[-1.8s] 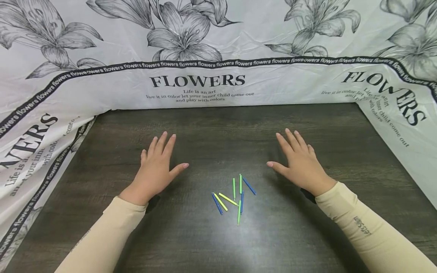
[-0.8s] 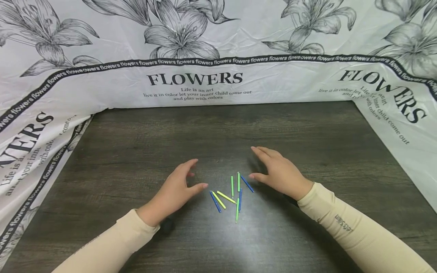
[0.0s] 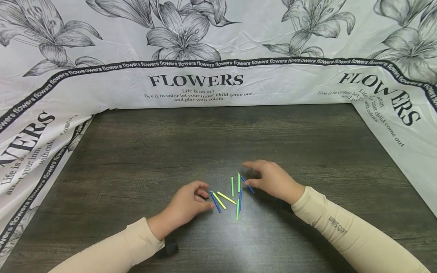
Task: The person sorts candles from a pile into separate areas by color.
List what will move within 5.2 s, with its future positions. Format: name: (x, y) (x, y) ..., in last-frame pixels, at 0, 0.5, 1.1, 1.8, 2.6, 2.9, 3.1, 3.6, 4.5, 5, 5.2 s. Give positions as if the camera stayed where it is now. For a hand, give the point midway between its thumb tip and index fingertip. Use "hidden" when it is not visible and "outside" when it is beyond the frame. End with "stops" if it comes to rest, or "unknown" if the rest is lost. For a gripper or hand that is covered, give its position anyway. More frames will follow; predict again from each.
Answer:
blue candle: (247, 184) (247, 184) (248, 184) (248, 184) (248, 183) (248, 182) (248, 182) (248, 179) (243, 160) (239, 151) (239, 150)
right hand: (243, 175) (244, 178) (243, 181) (244, 184) (246, 183) (247, 183) (247, 183) (247, 179) (242, 161) (238, 151) (237, 149)

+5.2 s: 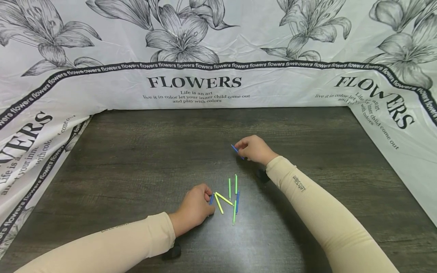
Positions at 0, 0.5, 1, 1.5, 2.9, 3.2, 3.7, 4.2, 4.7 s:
blue candle: (237, 151) (235, 146) (235, 139) stops
right hand: (235, 151) (233, 145) (233, 138) (233, 138) (233, 140) (232, 140) (233, 140) (233, 138) (230, 145)

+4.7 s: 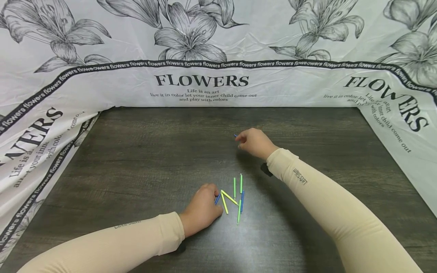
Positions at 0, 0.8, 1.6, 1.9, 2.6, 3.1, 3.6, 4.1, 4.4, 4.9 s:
blue candle: (217, 199) (217, 198) (216, 198) (216, 198) (215, 183) (211, 165) (213, 153) (219, 149) (221, 146) (227, 142)
left hand: (214, 205) (216, 204) (215, 204) (215, 203) (212, 188) (209, 170) (211, 155) (217, 148) (218, 144) (225, 141)
right hand: (236, 144) (242, 166) (244, 188) (244, 193) (243, 198) stops

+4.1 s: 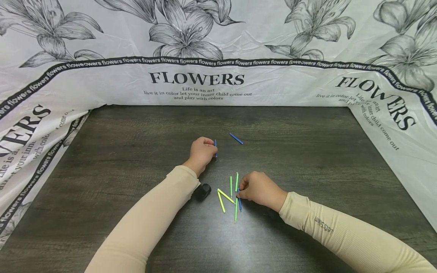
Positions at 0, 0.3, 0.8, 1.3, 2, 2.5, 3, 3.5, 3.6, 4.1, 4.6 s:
blue candle: (216, 148) (218, 145) (223, 141) (228, 139) (230, 137) stops
left hand: (213, 147) (214, 143) (221, 139) (225, 138) (227, 136) (227, 135) (227, 135) (228, 136) (228, 136) (224, 131) (221, 130)

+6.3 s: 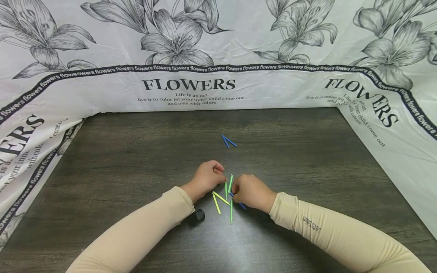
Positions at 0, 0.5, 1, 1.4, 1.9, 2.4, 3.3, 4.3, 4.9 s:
blue candle: (238, 201) (238, 201) (239, 201) (239, 199) (240, 183) (240, 168) (243, 154) (237, 142) (233, 140)
right hand: (232, 199) (233, 199) (233, 199) (234, 196) (235, 179) (236, 165) (239, 151) (234, 138) (230, 138)

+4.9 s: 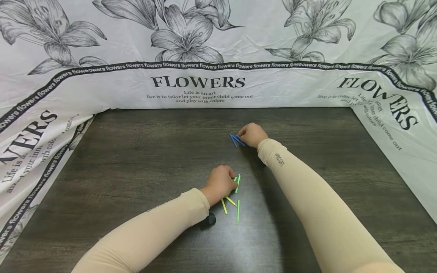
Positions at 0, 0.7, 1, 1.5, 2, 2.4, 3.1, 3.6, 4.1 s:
right hand: (238, 137) (238, 136) (236, 136) (236, 136) (235, 132) (235, 137) (240, 156) (242, 165) (240, 173)

